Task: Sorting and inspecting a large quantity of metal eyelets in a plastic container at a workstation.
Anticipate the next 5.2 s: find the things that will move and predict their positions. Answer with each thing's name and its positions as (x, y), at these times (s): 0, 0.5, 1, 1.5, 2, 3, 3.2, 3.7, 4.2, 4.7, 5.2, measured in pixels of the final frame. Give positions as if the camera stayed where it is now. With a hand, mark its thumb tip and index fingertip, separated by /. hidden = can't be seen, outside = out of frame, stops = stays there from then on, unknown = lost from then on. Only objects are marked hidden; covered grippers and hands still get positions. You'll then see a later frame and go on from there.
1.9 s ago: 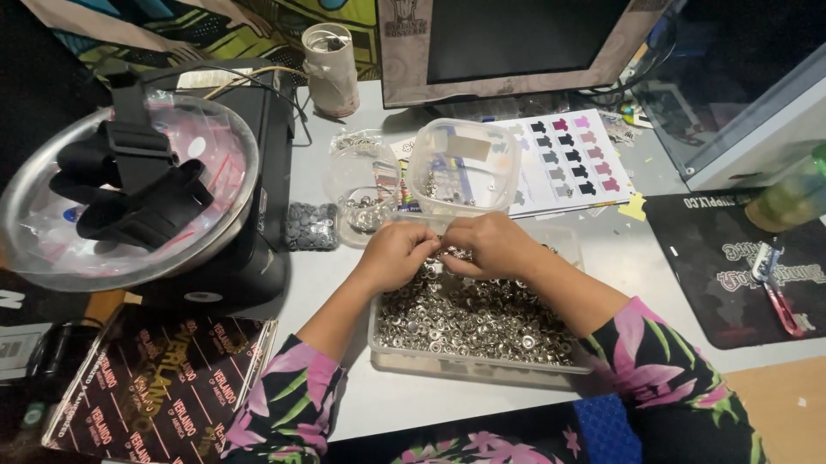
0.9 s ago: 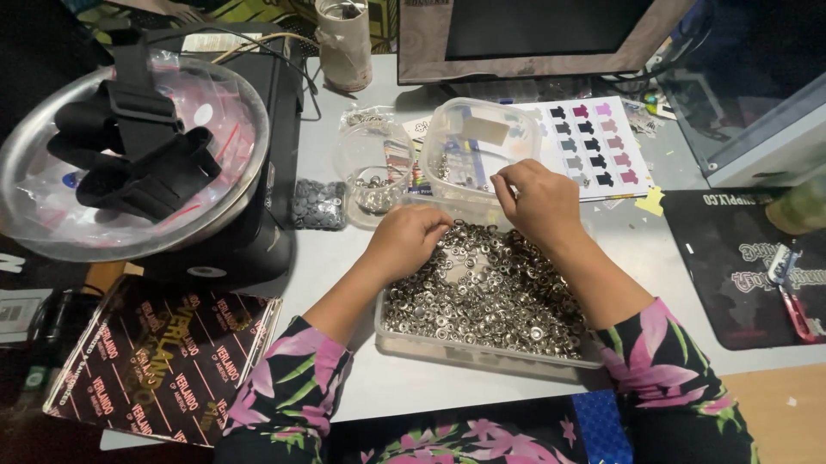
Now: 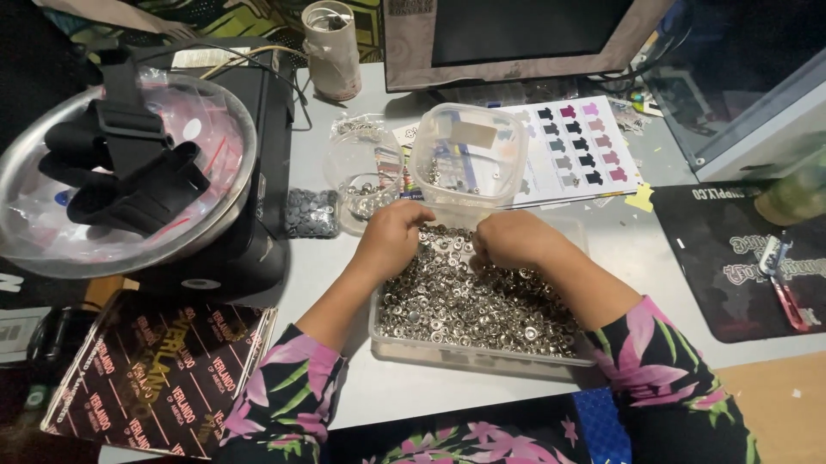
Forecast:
left hand: (410, 223)/(435, 221) (419, 262)/(430, 267) (420, 264)/(430, 264) (428, 256)/(439, 256) (422, 259)/(436, 257) (427, 259)/(435, 260) (428, 266)/(443, 267) (429, 269)/(441, 281) (425, 269)/(432, 268) (427, 258)/(435, 261) (431, 258)/(434, 260)
right hand: (489, 255)/(490, 264) (467, 248)/(470, 249) (469, 251)/(475, 250) (458, 245)/(457, 242) (458, 246)/(453, 237) (453, 253)/(461, 245) (457, 254)/(463, 246) (486, 182)/(492, 179) (458, 242)/(461, 240) stops

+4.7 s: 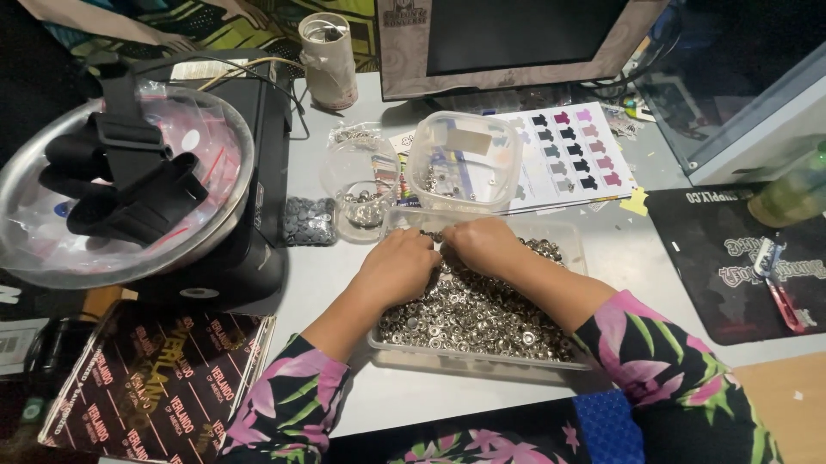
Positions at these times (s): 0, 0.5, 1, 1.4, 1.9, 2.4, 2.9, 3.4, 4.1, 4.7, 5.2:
left hand: (424, 265)/(432, 268) (428, 265)/(431, 267) (431, 269)/(431, 266) (431, 272)/(430, 265) (430, 274)/(430, 267) (430, 273)/(429, 266) (427, 269)/(430, 267) (428, 269)/(431, 271) (426, 268)/(439, 272) (425, 253)/(431, 262) (422, 249)/(424, 258)
right hand: (457, 242)/(458, 246) (460, 248)/(460, 252) (458, 239)/(452, 239) (459, 239)/(457, 241) (476, 252)/(475, 248) (459, 250)/(459, 248) (482, 188)/(480, 190) (467, 250)/(463, 255) (484, 197)/(484, 198) (460, 275)/(462, 276) (459, 262)/(458, 252)

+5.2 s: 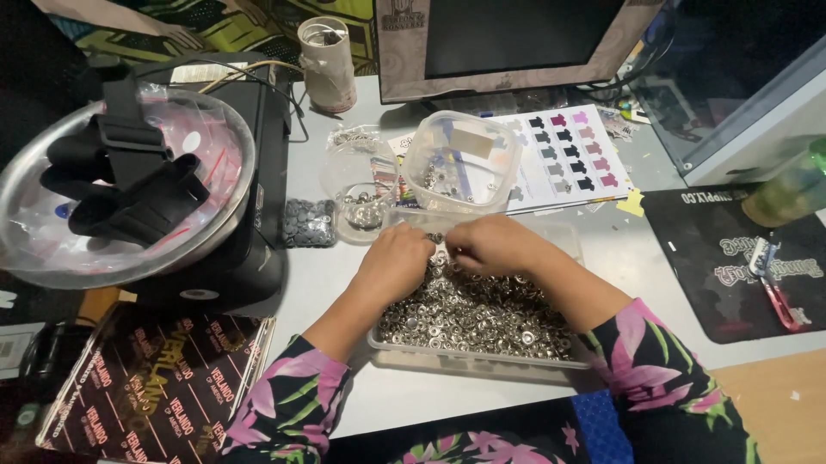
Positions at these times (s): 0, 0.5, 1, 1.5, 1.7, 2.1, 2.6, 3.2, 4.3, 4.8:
left hand: (421, 250)/(424, 260) (419, 271)/(429, 270) (421, 230)/(432, 228) (409, 222)/(427, 219) (409, 224)/(429, 221) (426, 261)/(437, 257) (419, 268)/(420, 272) (418, 262)/(418, 264) stops
right hand: (458, 263)/(457, 253) (482, 189)/(485, 191) (468, 213)/(465, 213) (439, 289)/(423, 297) (462, 273)/(459, 284) (479, 260)/(479, 263) (460, 280)/(455, 284) (456, 282)/(452, 284) (443, 279)/(443, 275) (458, 243)/(457, 240)

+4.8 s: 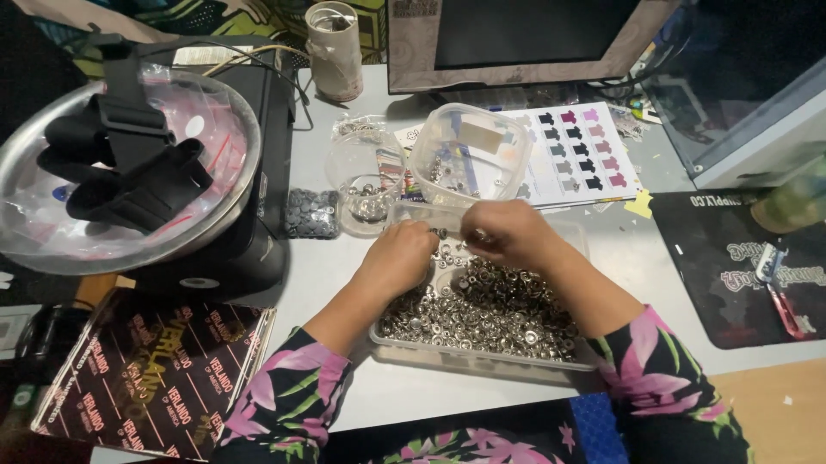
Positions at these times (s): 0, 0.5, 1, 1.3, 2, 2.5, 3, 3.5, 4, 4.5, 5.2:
left hand: (423, 254)/(427, 257) (432, 314)/(431, 290) (421, 248)/(427, 253) (421, 261)/(423, 265) (423, 282)/(425, 277) (430, 310)/(423, 280) (427, 253)/(430, 254) (429, 257)/(425, 259) (426, 287)/(424, 275) (422, 259)/(427, 266) (423, 272)/(428, 282)
right hand: (466, 240)/(465, 238) (491, 185)/(477, 183) (457, 276)/(451, 272) (462, 303)/(455, 304) (470, 271)/(466, 271) (473, 304)/(478, 288) (465, 276)/(459, 269) (450, 307)/(448, 296) (469, 283)/(471, 274) (477, 248)/(470, 249) (466, 276)/(464, 273)

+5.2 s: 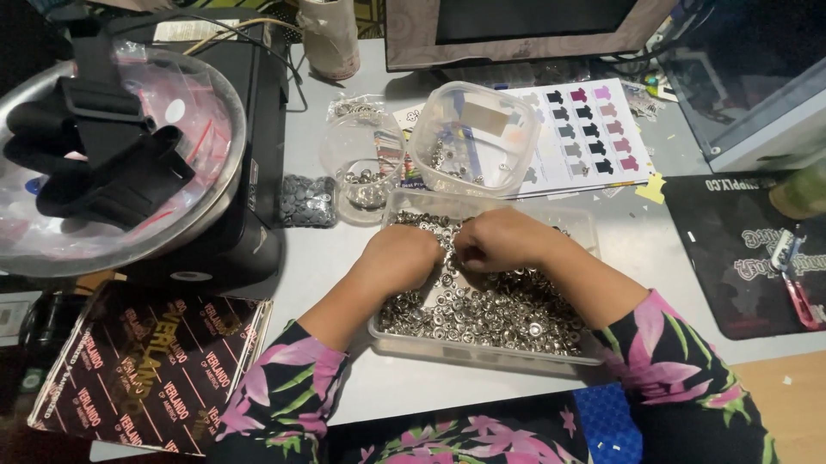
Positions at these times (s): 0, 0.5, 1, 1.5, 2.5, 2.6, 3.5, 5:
left hand: (425, 262)/(429, 272) (426, 243)/(432, 241) (433, 238)/(437, 236) (435, 211)/(441, 207) (435, 212)/(441, 208) (437, 213)/(443, 208) (436, 214)/(442, 208) (433, 287)/(424, 260)
right hand: (470, 265)/(467, 261) (469, 244)/(468, 240) (496, 182)/(487, 182) (465, 258)/(463, 257) (435, 269)/(434, 262) (422, 310)/(394, 295) (473, 247)/(467, 257) (467, 262)/(472, 252)

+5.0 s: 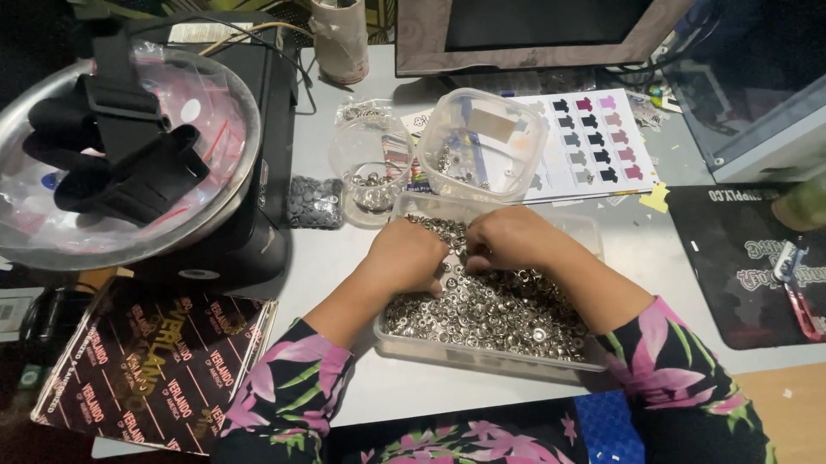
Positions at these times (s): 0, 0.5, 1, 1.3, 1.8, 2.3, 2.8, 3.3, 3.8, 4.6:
left hand: (437, 291)/(429, 264) (434, 289)/(427, 264) (433, 297)/(428, 269) (423, 306)/(430, 275) (430, 303)/(426, 276) (427, 261)/(429, 266) (428, 298)/(428, 274) (432, 289)/(433, 271) (425, 270)/(434, 264) (434, 282)/(434, 266)
right hand: (471, 267)/(476, 257) (472, 273)/(474, 263) (457, 329)/(477, 284) (468, 264)/(472, 258) (457, 281)/(466, 273) (468, 274)/(485, 269) (488, 285)/(489, 277) (485, 256)/(480, 256) (461, 296)/(461, 294) (486, 221)/(483, 230)

